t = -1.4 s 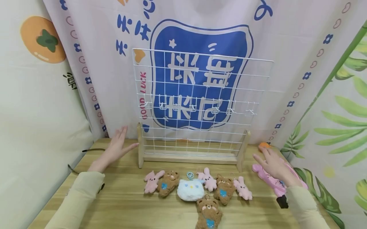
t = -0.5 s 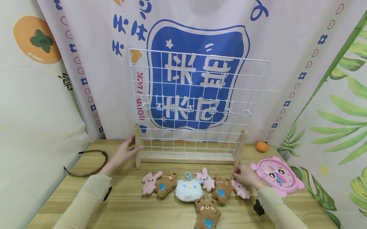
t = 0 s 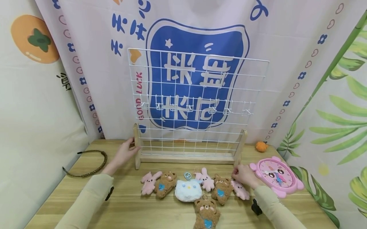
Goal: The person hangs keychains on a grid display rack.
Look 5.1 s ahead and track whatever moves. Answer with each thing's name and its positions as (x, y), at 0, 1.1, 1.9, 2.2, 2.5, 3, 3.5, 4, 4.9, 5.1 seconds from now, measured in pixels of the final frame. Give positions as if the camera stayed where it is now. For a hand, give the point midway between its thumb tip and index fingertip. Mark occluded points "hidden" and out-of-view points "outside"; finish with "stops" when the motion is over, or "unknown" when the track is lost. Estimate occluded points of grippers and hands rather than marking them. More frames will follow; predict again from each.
pink bunny plush keychain: (240, 190) (239, 193) (238, 160) (245, 155) (245, 138) (246, 133) (242, 133) stops
right hand: (228, 176) (231, 171) (243, 149) (249, 134) (251, 120) (250, 112) (247, 114) (245, 130) (213, 173) (214, 174)

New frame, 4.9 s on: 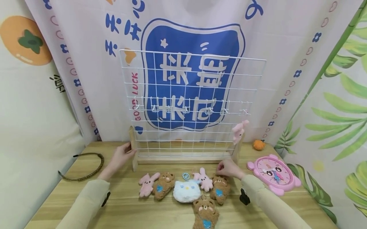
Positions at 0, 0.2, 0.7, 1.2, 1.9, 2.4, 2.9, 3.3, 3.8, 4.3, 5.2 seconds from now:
brown bear plush keychain: (220, 190) (220, 189) (220, 189) (222, 188) (226, 155) (227, 129) (225, 131) (222, 132) stops
right hand: (212, 173) (212, 174) (212, 170) (218, 165) (225, 136) (226, 111) (224, 110) (224, 109) (225, 129) (196, 165) (196, 170)

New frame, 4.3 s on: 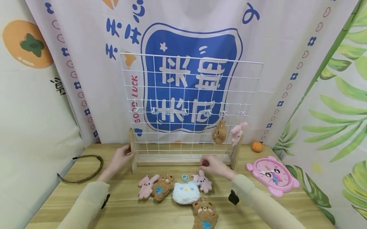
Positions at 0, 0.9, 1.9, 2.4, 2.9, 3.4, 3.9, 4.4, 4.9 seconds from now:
pink bunny plush keychain: (203, 183) (202, 185) (205, 170) (206, 151) (205, 135) stops
right hand: (196, 167) (195, 171) (205, 155) (208, 129) (206, 111) (205, 110) (209, 115) (187, 168) (179, 174)

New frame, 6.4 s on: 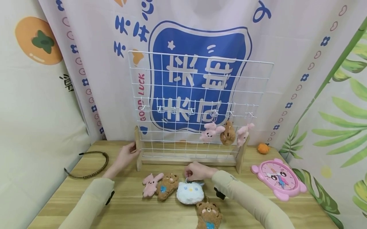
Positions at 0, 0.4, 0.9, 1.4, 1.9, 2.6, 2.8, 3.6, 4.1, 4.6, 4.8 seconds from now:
white cat plush keychain: (190, 193) (190, 193) (190, 192) (195, 187) (194, 159) (192, 135) (194, 133) (188, 131) stops
right hand: (182, 178) (185, 177) (188, 172) (191, 167) (193, 139) (188, 112) (188, 110) (190, 110) (192, 131) (175, 170) (170, 172)

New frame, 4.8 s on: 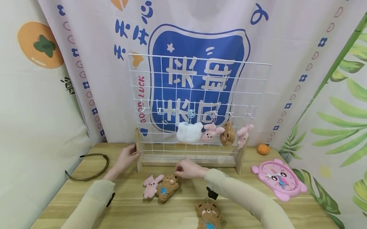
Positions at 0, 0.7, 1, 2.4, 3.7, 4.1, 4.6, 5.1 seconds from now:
brown bear plush keychain: (167, 188) (168, 188) (168, 190) (175, 147) (173, 131) (169, 131) stops
right hand: (170, 174) (167, 176) (167, 174) (171, 132) (171, 112) (173, 113) (165, 144) (154, 169)

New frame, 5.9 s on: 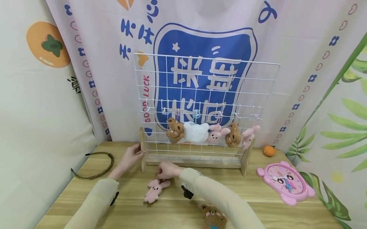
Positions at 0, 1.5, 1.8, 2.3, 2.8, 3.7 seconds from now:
pink bunny plush keychain: (155, 190) (162, 144) (162, 129) (163, 127) (164, 126) (162, 134)
right hand: (154, 178) (160, 131) (159, 114) (159, 111) stops

